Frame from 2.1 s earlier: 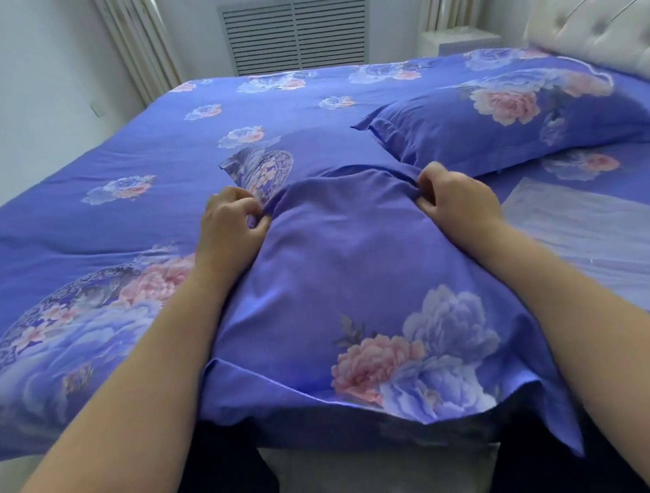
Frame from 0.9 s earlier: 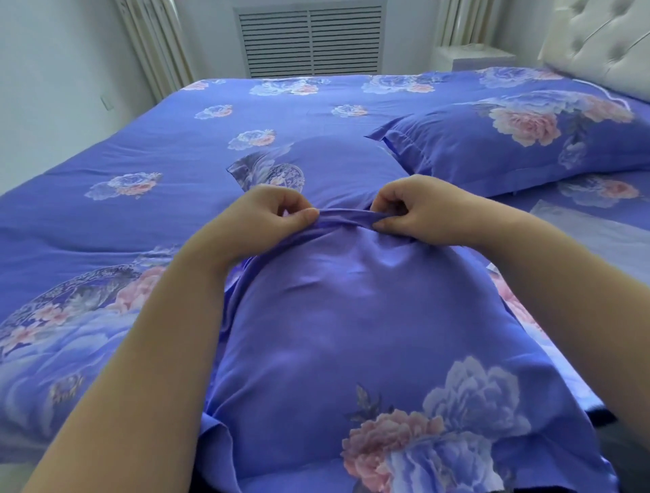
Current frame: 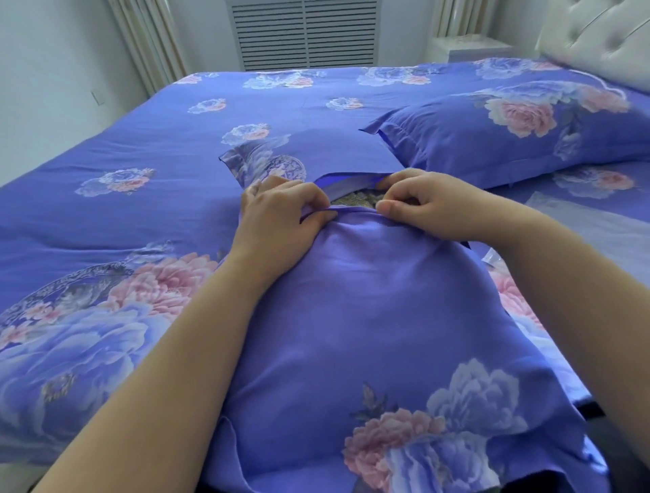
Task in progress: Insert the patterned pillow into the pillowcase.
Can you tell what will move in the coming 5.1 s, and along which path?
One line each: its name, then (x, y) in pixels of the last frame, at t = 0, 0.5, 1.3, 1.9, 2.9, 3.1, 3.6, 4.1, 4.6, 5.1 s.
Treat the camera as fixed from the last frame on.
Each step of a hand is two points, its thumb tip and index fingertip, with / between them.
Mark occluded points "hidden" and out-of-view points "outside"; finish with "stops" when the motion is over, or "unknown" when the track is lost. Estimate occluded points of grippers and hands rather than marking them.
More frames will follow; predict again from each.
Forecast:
purple floral pillow in pillowcase: (366, 285) (366, 286) (367, 276) (366, 275) (359, 273) (359, 282) (359, 285) (353, 289) (357, 282) (365, 273)
left hand: (337, 205)/(326, 206) (338, 204)/(321, 211) (284, 221)/(279, 230) (286, 233)/(285, 234) (237, 256)/(237, 259) (240, 254)/(243, 245) (241, 259)/(242, 250) (257, 268)/(258, 259) (271, 212)/(272, 211) (294, 207)/(309, 190)
right hand: (377, 208)/(387, 220) (368, 201)/(367, 204) (425, 206)/(426, 209) (446, 205)/(446, 205) (446, 217)/(453, 211) (442, 234)/(443, 226) (429, 247)/(443, 248) (442, 254)/(438, 257) (410, 183)/(408, 174) (418, 196)/(425, 190)

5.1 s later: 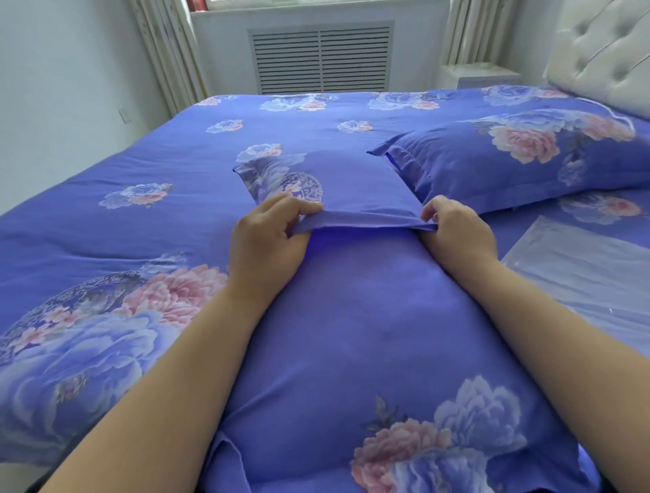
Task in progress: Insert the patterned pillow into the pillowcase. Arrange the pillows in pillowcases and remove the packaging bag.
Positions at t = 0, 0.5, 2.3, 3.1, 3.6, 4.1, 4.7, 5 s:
purple floral pillow in pillowcase: (366, 290) (374, 346) (318, 271) (227, 206) (285, 217) (230, 183) stops
clear plastic packaging bag: (589, 269) (589, 269) (589, 269) (589, 269) (589, 269) (512, 361) (350, 290) (335, 314)
left hand: (299, 225)/(314, 209) (296, 260)/(314, 259) (267, 251)/(259, 228) (235, 231)/(231, 215) (327, 272)/(310, 238) (416, 316)/(408, 281) (296, 239)/(299, 252) (266, 216)/(284, 237)
right hand: (418, 217)/(425, 212) (469, 232)/(446, 228) (381, 176)/(390, 180) (298, 322)/(290, 301) (475, 295)/(480, 290) (418, 234)/(432, 221) (417, 275)/(412, 293) (444, 236)/(435, 233)

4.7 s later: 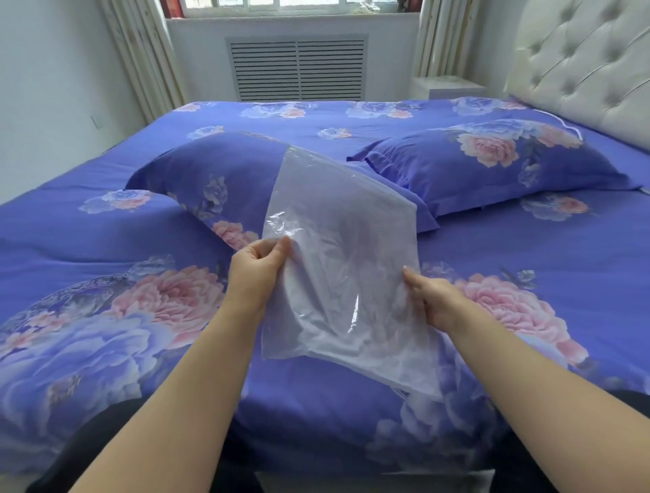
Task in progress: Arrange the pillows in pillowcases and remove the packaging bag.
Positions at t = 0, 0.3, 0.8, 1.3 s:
clear plastic packaging bag: (345, 269) (343, 274) (268, 265) outside
left hand: (289, 235)/(292, 247) (262, 213)/(280, 231) (171, 235)/(180, 190) outside
right hand: (398, 267)/(394, 284) (421, 230)/(413, 227) (372, 213)/(369, 226) (223, 319)/(187, 281)

